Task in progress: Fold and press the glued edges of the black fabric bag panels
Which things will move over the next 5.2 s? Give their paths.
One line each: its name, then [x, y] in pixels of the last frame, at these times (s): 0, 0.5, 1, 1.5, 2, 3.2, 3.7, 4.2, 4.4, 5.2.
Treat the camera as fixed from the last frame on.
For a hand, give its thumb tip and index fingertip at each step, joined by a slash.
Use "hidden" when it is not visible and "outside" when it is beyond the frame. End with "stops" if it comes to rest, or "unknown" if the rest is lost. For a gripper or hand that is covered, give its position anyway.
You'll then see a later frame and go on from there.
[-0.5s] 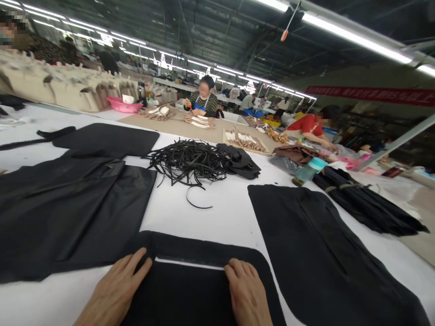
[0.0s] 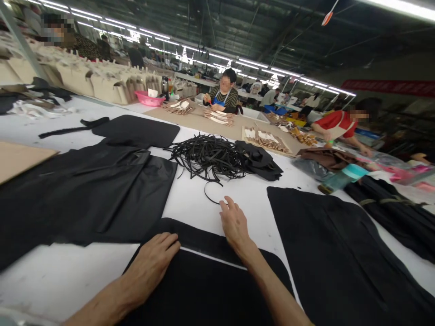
black fabric bag panel: [204, 285] [204, 285] [192, 291] [199, 293] [197, 293] [200, 295] [208, 299] [211, 297] [209, 295] [214, 296]
left hand: [167, 251]/[181, 248] [178, 246]/[184, 248] [180, 243]/[183, 246] [181, 239]/[182, 245] [179, 237]/[183, 242] [168, 248]/[184, 244] [194, 261]/[207, 253] [196, 261]/[212, 251] [201, 262]/[215, 251] [219, 260]/[243, 258]
right hand: [224, 214]/[219, 207] [195, 252]/[191, 252] [195, 247]/[194, 248] [226, 254]/[224, 260] [228, 250]/[225, 256] [228, 250]/[227, 254] [229, 250]/[227, 253] [245, 257]/[245, 263] [249, 259]/[249, 264] [255, 263]/[259, 263]

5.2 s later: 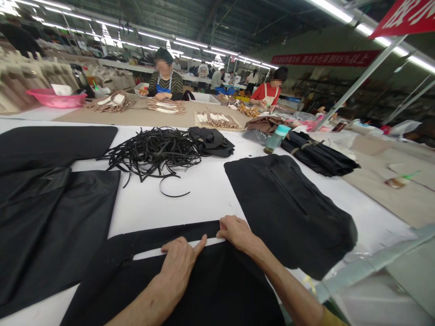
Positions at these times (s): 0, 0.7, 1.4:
black fabric bag panel: [184, 285] [185, 283] [151, 303]
left hand: [183, 251]/[207, 237] [182, 251]/[207, 236] [165, 265]/[176, 243]
right hand: [219, 235]/[222, 233] [227, 235]/[229, 235] [223, 251]/[205, 242]

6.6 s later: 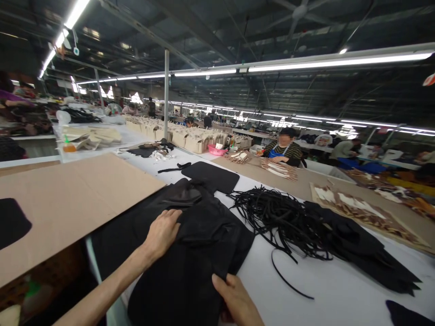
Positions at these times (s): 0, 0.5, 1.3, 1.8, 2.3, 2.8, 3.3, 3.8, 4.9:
black fabric bag panel: [190, 267] outside outside outside outside outside outside outside outside
left hand: [179, 227]/[186, 219] [212, 276]/[210, 271] outside outside unknown
right hand: [211, 272]/[209, 289] outside outside outside outside outside outside outside outside

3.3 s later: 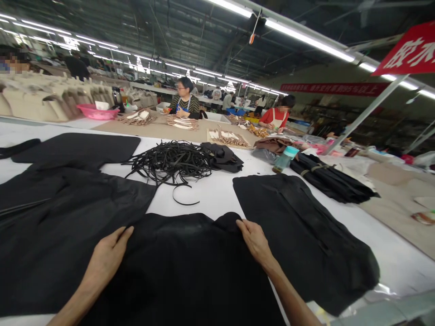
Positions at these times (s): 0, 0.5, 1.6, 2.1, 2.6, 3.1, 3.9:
black fabric bag panel: [184, 273] [179, 274] [178, 324] [178, 324] [178, 324] [178, 324] [173, 319]
right hand: [238, 221]/[245, 234] [249, 220]/[257, 236] outside/[200, 304] outside unknown

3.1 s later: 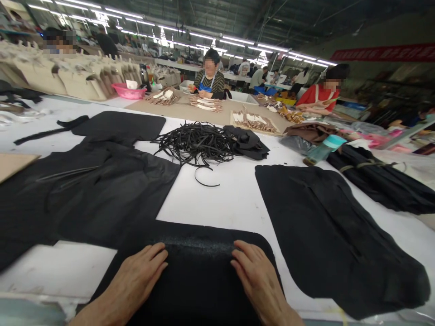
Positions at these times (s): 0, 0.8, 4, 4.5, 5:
black fabric bag panel: [197, 281] [194, 276] [201, 257] [205, 256] [202, 259]
left hand: [164, 262]/[170, 258] [173, 228]/[174, 231] unknown
right hand: [239, 259]/[231, 253] [213, 228]/[214, 232] [268, 260]/[251, 236] [268, 257]/[254, 242] [263, 232]/[251, 236]

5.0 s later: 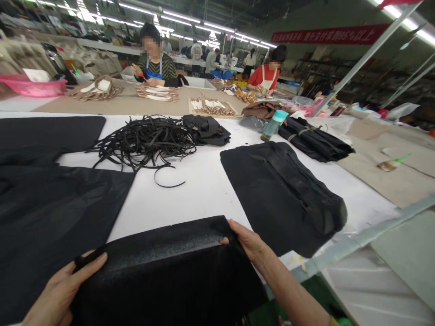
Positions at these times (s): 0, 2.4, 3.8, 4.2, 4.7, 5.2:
black fabric bag panel: [170, 276] [138, 289] [176, 273] [169, 285] stops
thin black strip: [160, 185] [160, 185] [160, 185] [160, 185] [153, 195] [167, 264]
left hand: [108, 251]/[107, 249] [93, 250]/[104, 238] [89, 287]/[114, 258] [86, 277]/[104, 252] [95, 289]/[112, 265] [114, 288]/[123, 294]
right hand: [229, 222]/[220, 228] [213, 221]/[212, 218] [238, 229]/[232, 223] [214, 210]/[209, 213] [171, 208]/[168, 213] [208, 249]/[204, 251]

